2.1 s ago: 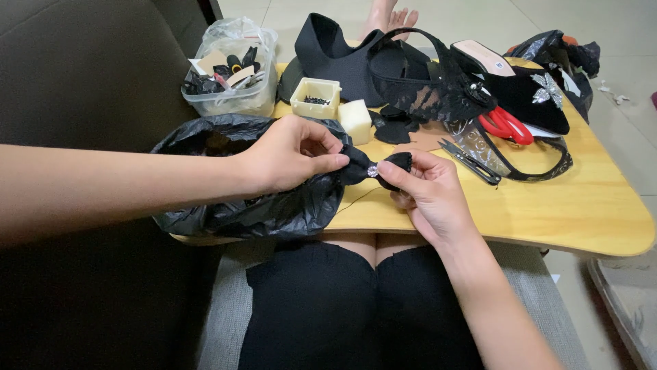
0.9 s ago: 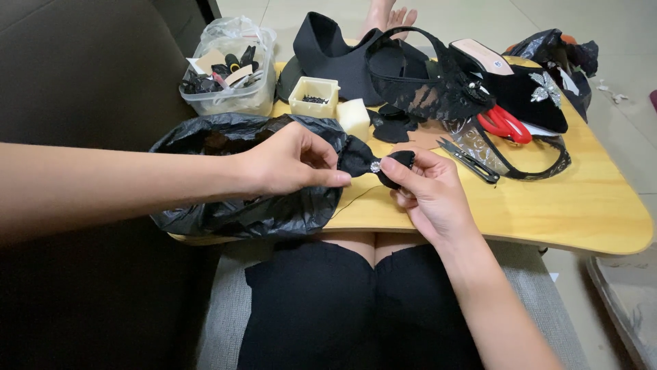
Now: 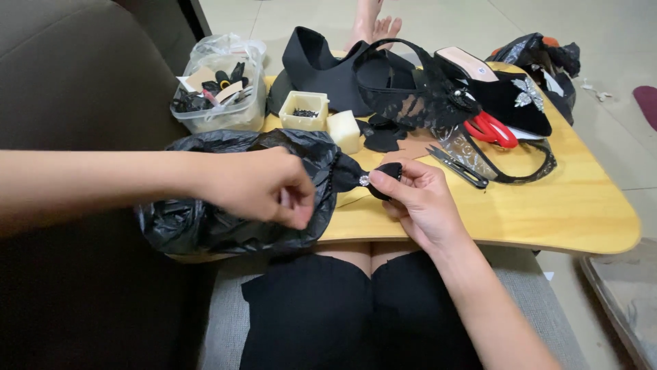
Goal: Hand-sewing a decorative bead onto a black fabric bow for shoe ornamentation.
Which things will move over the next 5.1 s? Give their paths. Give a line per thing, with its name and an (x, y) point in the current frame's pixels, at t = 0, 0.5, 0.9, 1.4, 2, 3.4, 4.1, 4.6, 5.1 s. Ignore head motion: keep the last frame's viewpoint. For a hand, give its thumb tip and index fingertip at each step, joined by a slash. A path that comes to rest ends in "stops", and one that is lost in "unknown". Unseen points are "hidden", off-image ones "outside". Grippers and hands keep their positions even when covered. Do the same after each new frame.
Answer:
left hand: (302, 227)/(302, 224) (316, 195)/(313, 192) (310, 193)/(308, 192) (314, 205)/(316, 201) (335, 191)/(323, 196) (335, 190)/(324, 197) (332, 206)/(326, 210) (325, 204)/(326, 205) (320, 208)/(316, 208)

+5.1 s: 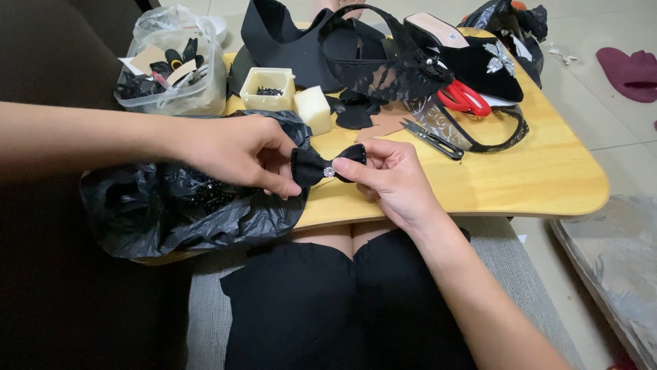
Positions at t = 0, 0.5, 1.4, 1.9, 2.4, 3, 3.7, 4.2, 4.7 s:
black fabric bow with rhinestone: (328, 169) (331, 167) (330, 168) (332, 169) (332, 167) (333, 162) (314, 190) (313, 184) (326, 189)
left hand: (291, 195)/(287, 195) (294, 195)/(287, 191) (274, 179)/(269, 178) (269, 188)/(265, 187) (267, 205)/(262, 204) (295, 204)/(292, 189) (290, 185)/(272, 189) (286, 179)/(269, 181) (303, 181)/(293, 187)
right hand: (335, 164)/(341, 160) (335, 163)/(343, 159) (335, 164)/(343, 159) (335, 165)/(342, 159) (334, 161)/(341, 156) (340, 159)/(345, 153) (312, 180)/(315, 171) (322, 178)/(323, 171) (322, 174)/(322, 169)

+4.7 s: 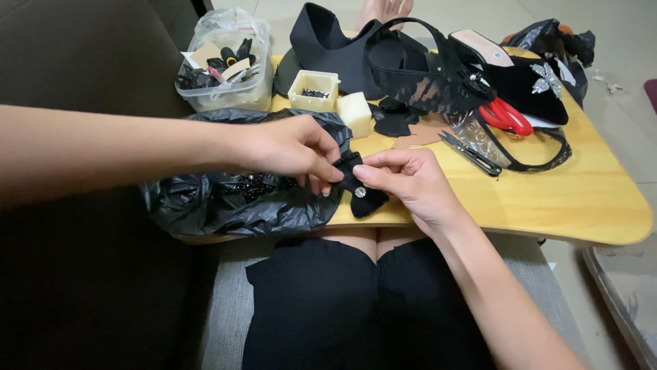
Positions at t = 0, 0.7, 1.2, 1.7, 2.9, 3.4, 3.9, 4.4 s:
black fabric bow with rhinestone: (358, 187) (373, 174) (362, 183) (356, 192) (351, 193) (347, 193) (350, 194) (351, 200)
left hand: (336, 178)/(327, 183) (348, 158)/(346, 165) (348, 162)/(346, 167) (345, 164)/(343, 167) (340, 164)/(341, 164) (337, 167)/(338, 165) (334, 169)/(335, 168) (333, 175)/(335, 179)
right hand: (356, 172)/(356, 168) (367, 150)/(375, 158) (358, 159)/(365, 166) (356, 166)/(359, 174) (347, 160)/(347, 162) (344, 161)/(347, 163) (346, 163)/(350, 166) (349, 166)/(351, 171)

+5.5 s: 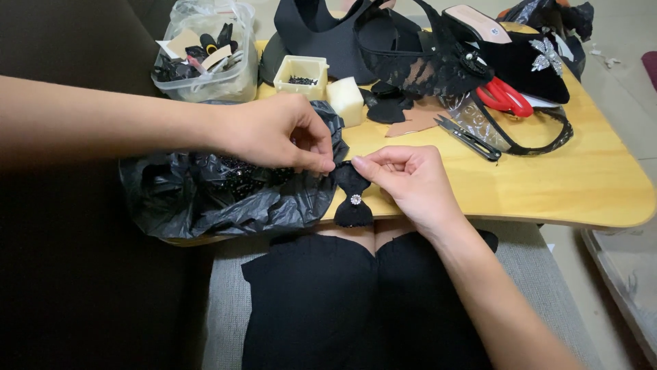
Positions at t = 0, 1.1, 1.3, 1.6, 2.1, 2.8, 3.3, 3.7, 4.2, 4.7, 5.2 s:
black fabric bow with rhinestone: (354, 196) (429, 159) (419, 157) (389, 148) (369, 141) (356, 138) (361, 141) (380, 162) (383, 148) (388, 129) (395, 124)
left hand: (326, 170)/(325, 172) (437, 162)/(426, 160) (436, 157)/(428, 151) (401, 139)/(393, 137) (388, 181)/(370, 132) (281, 120)/(347, 113) (327, 136)/(350, 130) (373, 166)/(375, 154) (352, 146)/(370, 141) (362, 160)/(361, 133) (363, 165)/(356, 129)
right hand: (355, 159)/(355, 167) (444, 124)/(444, 135) (435, 120)/(436, 133) (413, 112)/(405, 128) (401, 140)/(389, 131) (416, 135)/(402, 128) (416, 136)/(403, 128) (395, 138)/(389, 131) (399, 138)/(398, 138) (409, 131)/(409, 125) (418, 130)/(417, 123)

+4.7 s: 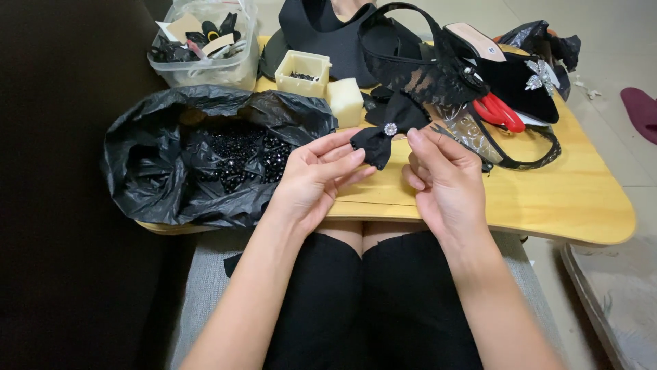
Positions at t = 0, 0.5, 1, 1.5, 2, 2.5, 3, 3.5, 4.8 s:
black fabric bow with rhinestone: (390, 129) (397, 126) (391, 129) (372, 137) (365, 146) (362, 145) (361, 146) (376, 141) (377, 146)
left hand: (362, 158)/(361, 132) (363, 163)/(358, 128) (365, 155)/(356, 130) (348, 144)/(341, 127) (344, 144)/(341, 120) (340, 141)/(338, 119) (340, 143)/(337, 120) (362, 153)/(358, 128) (383, 159)/(360, 115)
right hand: (411, 133)/(410, 128) (419, 133)/(418, 126) (411, 134)/(412, 128) (402, 138)/(398, 141) (389, 142)/(390, 143) (387, 141)/(387, 151) (384, 143)/(384, 153) (393, 144)/(394, 146) (387, 154)/(400, 136)

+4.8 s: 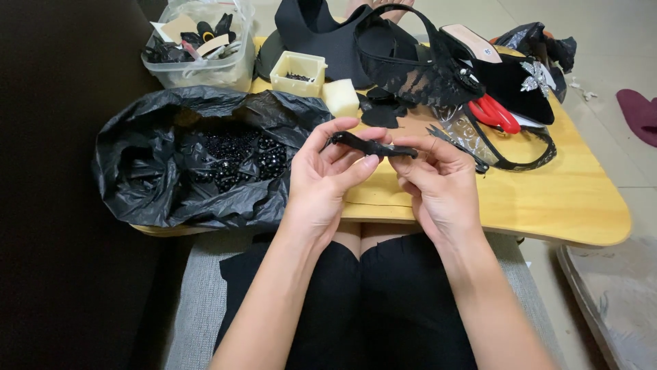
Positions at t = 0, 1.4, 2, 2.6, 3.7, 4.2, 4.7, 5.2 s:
black fabric bow with rhinestone: (373, 148) (370, 153) (372, 153) (369, 147) (380, 137) (376, 139) (397, 127) (396, 130)
left hand: (378, 161)/(355, 117) (383, 168)/(359, 113) (387, 170)/(361, 116) (374, 160)/(345, 123) (353, 142)/(344, 134) (386, 151)/(358, 124) (384, 153)/(366, 131) (351, 133)/(363, 146)
right hand: (382, 157)/(396, 138) (389, 159)/(398, 148) (388, 158)/(398, 149) (384, 155)/(396, 141) (407, 136)/(400, 145) (397, 140)/(394, 153) (421, 131)/(415, 150) (421, 131)/(416, 151)

